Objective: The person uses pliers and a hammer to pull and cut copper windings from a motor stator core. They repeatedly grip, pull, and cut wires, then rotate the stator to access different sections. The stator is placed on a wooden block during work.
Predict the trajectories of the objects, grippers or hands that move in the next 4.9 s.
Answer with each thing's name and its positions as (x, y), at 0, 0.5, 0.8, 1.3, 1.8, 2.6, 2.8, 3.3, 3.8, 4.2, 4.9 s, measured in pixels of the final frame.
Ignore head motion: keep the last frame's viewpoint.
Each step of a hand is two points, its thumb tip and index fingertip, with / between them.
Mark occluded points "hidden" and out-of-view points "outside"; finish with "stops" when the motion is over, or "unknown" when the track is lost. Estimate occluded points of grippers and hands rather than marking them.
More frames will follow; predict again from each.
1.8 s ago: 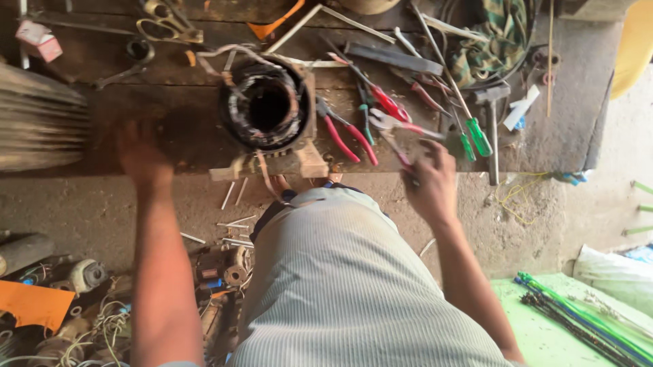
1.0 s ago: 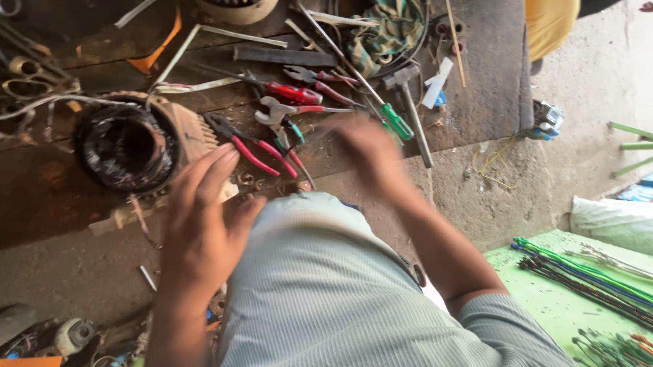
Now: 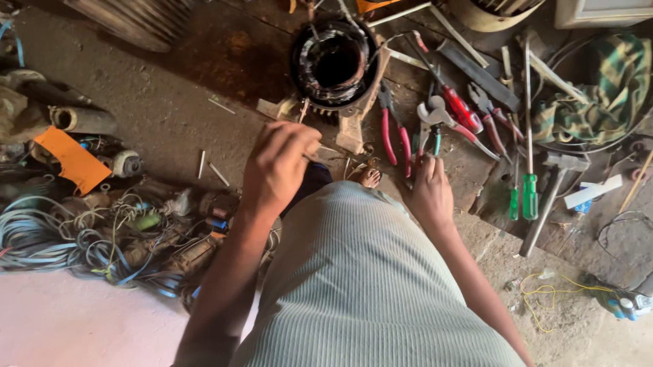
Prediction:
red-handled cable cutters: (445, 118) (445, 118) (451, 120) (482, 135) (574, 160) (402, 87) (388, 89) (379, 106) (379, 98) (406, 61) (372, 41)
bunch of sleeved lead wires: (326, 8) (326, 8) (326, 8) (326, 8) (326, 8) (326, 8) (326, 8) (326, 8) outside outside (366, 5)
left hand: (305, 144)/(310, 126) (288, 148)/(281, 135) (261, 137)/(257, 142) (346, 163)/(353, 146) (386, 64)/(379, 46) (380, 65)/(369, 61) (387, 71)/(373, 71) (368, 57)/(360, 57) outside (361, 3)/outside outside
right hand: (404, 174)/(426, 159) (420, 158)/(433, 154) (460, 145)/(481, 140) (477, 182)/(479, 183) (561, 290)/(565, 185) (410, 151)/(409, 130) (392, 150)/(396, 129) (386, 139)/(415, 127) (395, 140)/(401, 122) (412, 120)/(424, 94) (404, 77)/(426, 52)

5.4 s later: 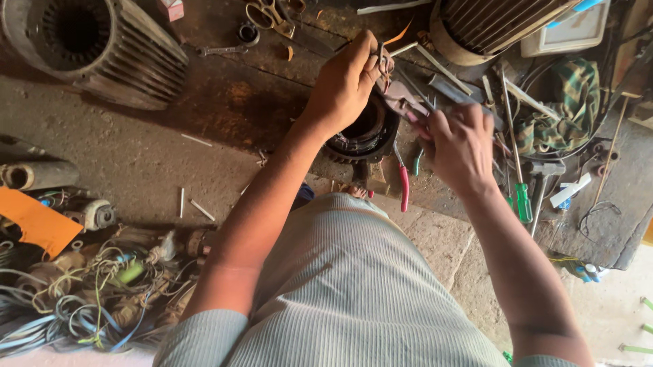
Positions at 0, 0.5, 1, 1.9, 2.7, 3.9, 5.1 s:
red-handled cable cutters: (403, 101) (400, 95) (396, 89) (404, 103) (416, 98) (400, 115) (341, 173)
bunch of sleeved lead wires: (384, 63) (379, 53) (378, 58) (384, 60) (292, 19) hidden hidden
short sleeved lead wire: hidden hidden hidden hidden (301, 147) (301, 147) (326, 169)
left hand: (381, 60)/(373, 56) (382, 55)/(372, 47) (379, 58)/(367, 53) (386, 60)/(379, 56) (310, 45)/(294, 53) (304, 25)/outside (340, 168)/(304, 168)
right hand: (417, 126)/(435, 124) (418, 119)/(419, 112) (420, 128)/(407, 115) (422, 132)/(432, 128) (420, 140)/(422, 126) (410, 159)/(416, 156) (361, 228)/(344, 199)

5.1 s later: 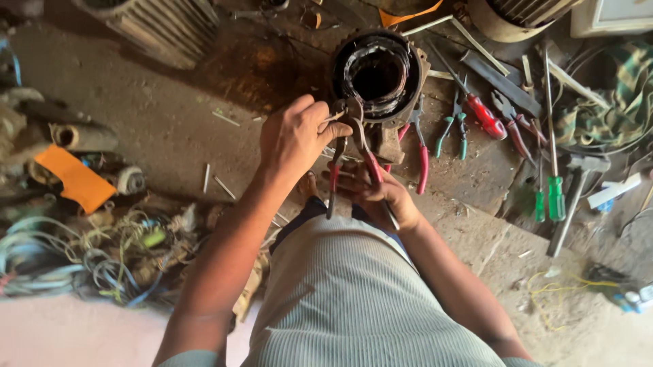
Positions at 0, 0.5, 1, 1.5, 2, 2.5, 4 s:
motor stator with black windings: (377, 77) (377, 77) (377, 77) (377, 77) (377, 77) (368, 67) (371, 81)
red-handled cable cutters: (353, 138) (353, 140) (350, 201) (494, 194) (479, 146) stops
red-handled screwdriver: (486, 116) (486, 116) (486, 116) (486, 116) (486, 116) (491, 93) (415, 174)
short sleeved lead wire: (333, 117) (325, 120) (313, 157) hidden hidden hidden hidden
left hand: (352, 131)/(315, 128) (349, 135)/(312, 125) (314, 179)/(301, 169) (355, 98)/(329, 52) (367, 104)/(345, 79) (337, 54)/(336, 23) (361, 36)/(359, 27)
right hand: (368, 195)/(354, 166) (340, 180)/(322, 177) (363, 238)/(364, 223) (483, 225)/(494, 217) (475, 167)/(498, 148) (482, 93)/(492, 86) (404, 180)/(415, 156)

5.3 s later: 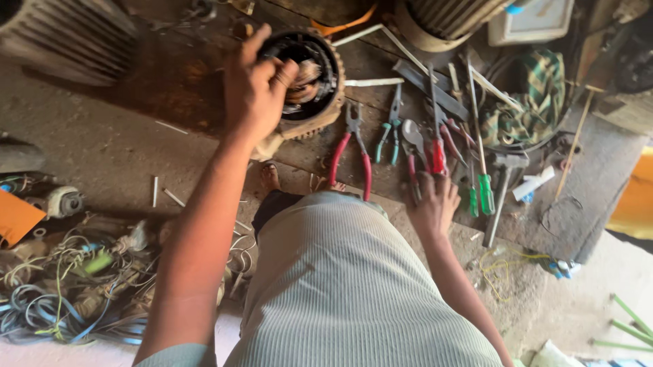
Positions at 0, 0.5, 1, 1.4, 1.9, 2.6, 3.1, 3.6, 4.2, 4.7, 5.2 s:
red-handled cable cutters: (414, 146) (421, 146) (340, 97) (328, 88) (325, 77) (322, 86) (336, 101) (343, 105) (340, 107) (339, 91) (326, 101)
left hand: (302, 63)/(287, 63) (318, 83)/(297, 72) (315, 90)/(294, 70) (304, 74)/(288, 67) (299, 81)/(281, 69) (300, 78)/(279, 59) (375, 152)/(378, 122) (375, 146)/(372, 138) (380, 137)/(372, 132) (318, 88)/(286, 59) (311, 106)/(289, 73)
right hand: (402, 180)/(422, 161) (422, 179)/(430, 174) (389, 139)/(388, 111) (378, 96)/(372, 75) (329, 35)/(352, 32) (348, 112)/(350, 79) (366, 178)/(375, 156) (359, 183)/(366, 182) (337, 175)/(344, 165) (357, 138)/(374, 123) (349, 133)/(373, 141)

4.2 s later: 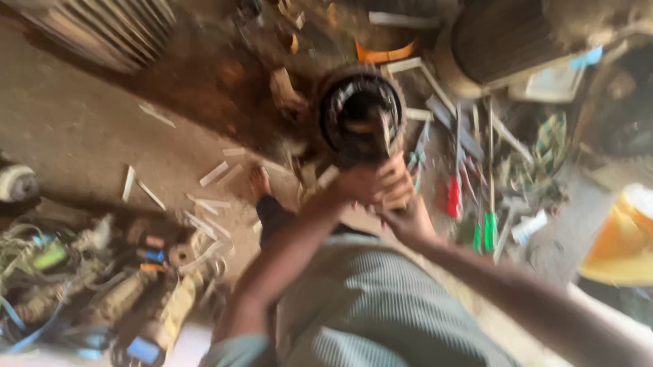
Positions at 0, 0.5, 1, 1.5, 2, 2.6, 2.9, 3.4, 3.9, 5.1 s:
motor stator with black windings: (360, 112) (358, 97) (359, 102) (357, 105) (357, 108) (356, 106) (356, 107) (356, 108) (357, 105) (366, 106)
red-handled cable cutters: (384, 138) (389, 124) (375, 131) (380, 141) (377, 140) (363, 145) (371, 143) (368, 141) (382, 155) (428, 149)
left hand: (426, 175)/(423, 170) (376, 120)/(353, 87) (365, 136)/(351, 102) (361, 140)/(345, 122) (358, 140)/(344, 111) (352, 138)/(345, 109) (352, 135)/(346, 115) (352, 138)/(349, 115) (353, 126)/(338, 121) (367, 150)/(375, 53)
right hand: (372, 203)/(376, 193) (403, 172)/(421, 161) (402, 169)/(417, 177) (415, 194)/(393, 193) (405, 209)/(379, 179) (359, 203)/(364, 176) (383, 194)/(395, 184) (381, 199)/(375, 189) (375, 212)/(375, 191) (429, 202)/(433, 190)

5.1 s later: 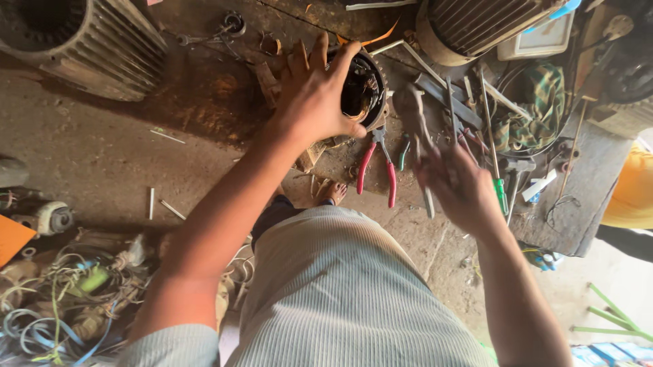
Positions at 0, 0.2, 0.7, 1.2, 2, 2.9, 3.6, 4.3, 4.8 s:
red-handled cable cutters: (416, 122) (409, 139) (386, 137) (364, 105) (373, 134) (369, 131) (369, 116) (375, 117) (371, 109)
left hand: (359, 134)/(350, 39) (357, 129)/(352, 36) (367, 87)/(355, 54) (346, 103)/(329, 71) (402, 187)/(413, 173) (399, 173)/(402, 171) (366, 131)/(330, 82) (353, 123)/(330, 90) (356, 120)/(331, 91)
right hand: (425, 173)/(428, 161) (420, 191)/(420, 175) (410, 176)/(416, 167) (394, 125)/(411, 129) (388, 214)/(387, 200) (373, 203)/(365, 206) (383, 174)/(398, 163) (388, 157)/(410, 149) (392, 149)/(428, 139)

